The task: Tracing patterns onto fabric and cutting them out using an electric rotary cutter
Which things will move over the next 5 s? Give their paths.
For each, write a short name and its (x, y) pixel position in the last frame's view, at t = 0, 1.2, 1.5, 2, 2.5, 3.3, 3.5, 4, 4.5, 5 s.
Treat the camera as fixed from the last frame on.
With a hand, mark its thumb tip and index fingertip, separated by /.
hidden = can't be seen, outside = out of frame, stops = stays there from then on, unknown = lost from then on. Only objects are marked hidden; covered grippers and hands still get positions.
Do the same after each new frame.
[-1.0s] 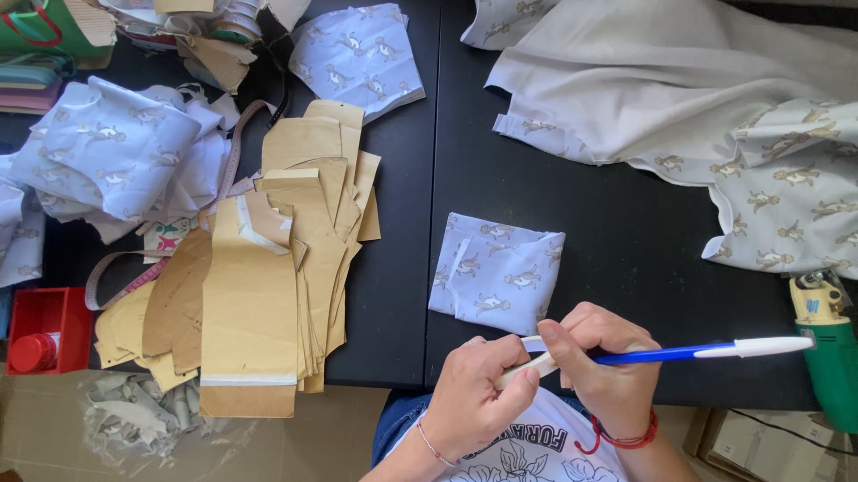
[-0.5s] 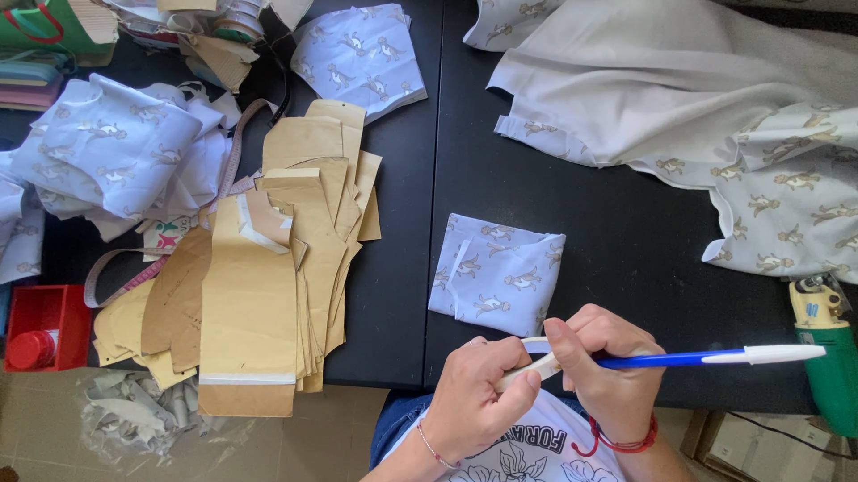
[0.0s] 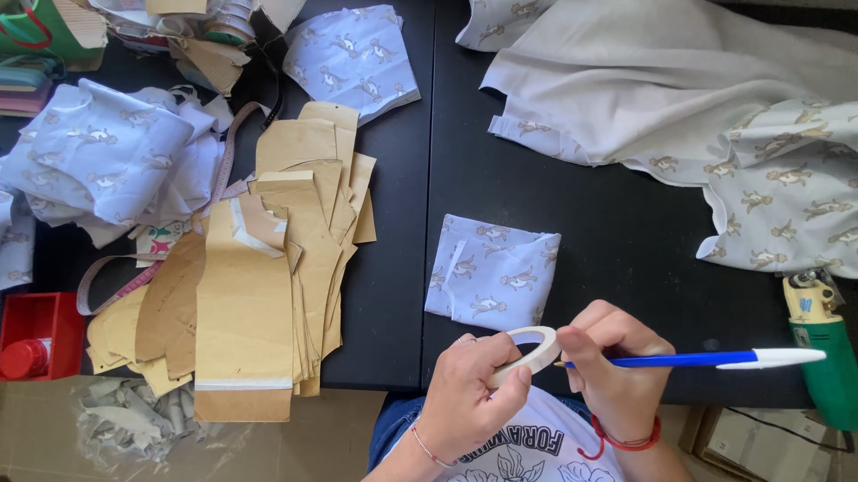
right hand: (562, 332)/(573, 359) (548, 324)/(552, 358) (549, 321)/(552, 364) (574, 331)/(573, 357) (562, 320)/(558, 359) (565, 318)/(568, 360) (570, 320)/(576, 366) (560, 321)/(562, 365) stops

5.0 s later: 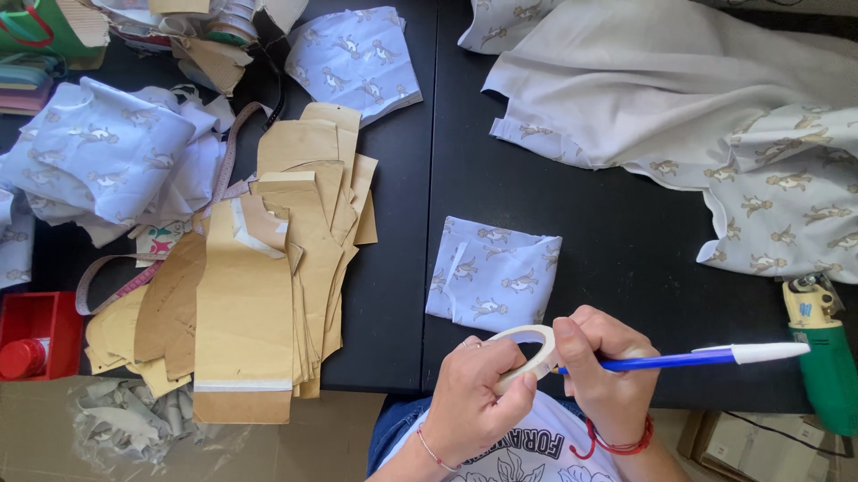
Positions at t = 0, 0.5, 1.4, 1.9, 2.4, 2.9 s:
roll of masking tape: (521, 355) (520, 355) (486, 317) (427, 300) (379, 286) (340, 275)
blue pen with white cap: (684, 360) (684, 365) (561, 402) (565, 377) (558, 376) (506, 310)
left hand: (529, 374)/(514, 390) (529, 377)/(510, 387) (499, 328)/(490, 350) (500, 322)/(494, 326) (489, 315)/(494, 318) (368, 276)/(372, 252)
right hand: (561, 320)/(566, 372) (561, 324)/(564, 372) (520, 325)/(516, 319) (520, 313)/(513, 311) (514, 317)/(511, 316) (494, 294)/(503, 293)

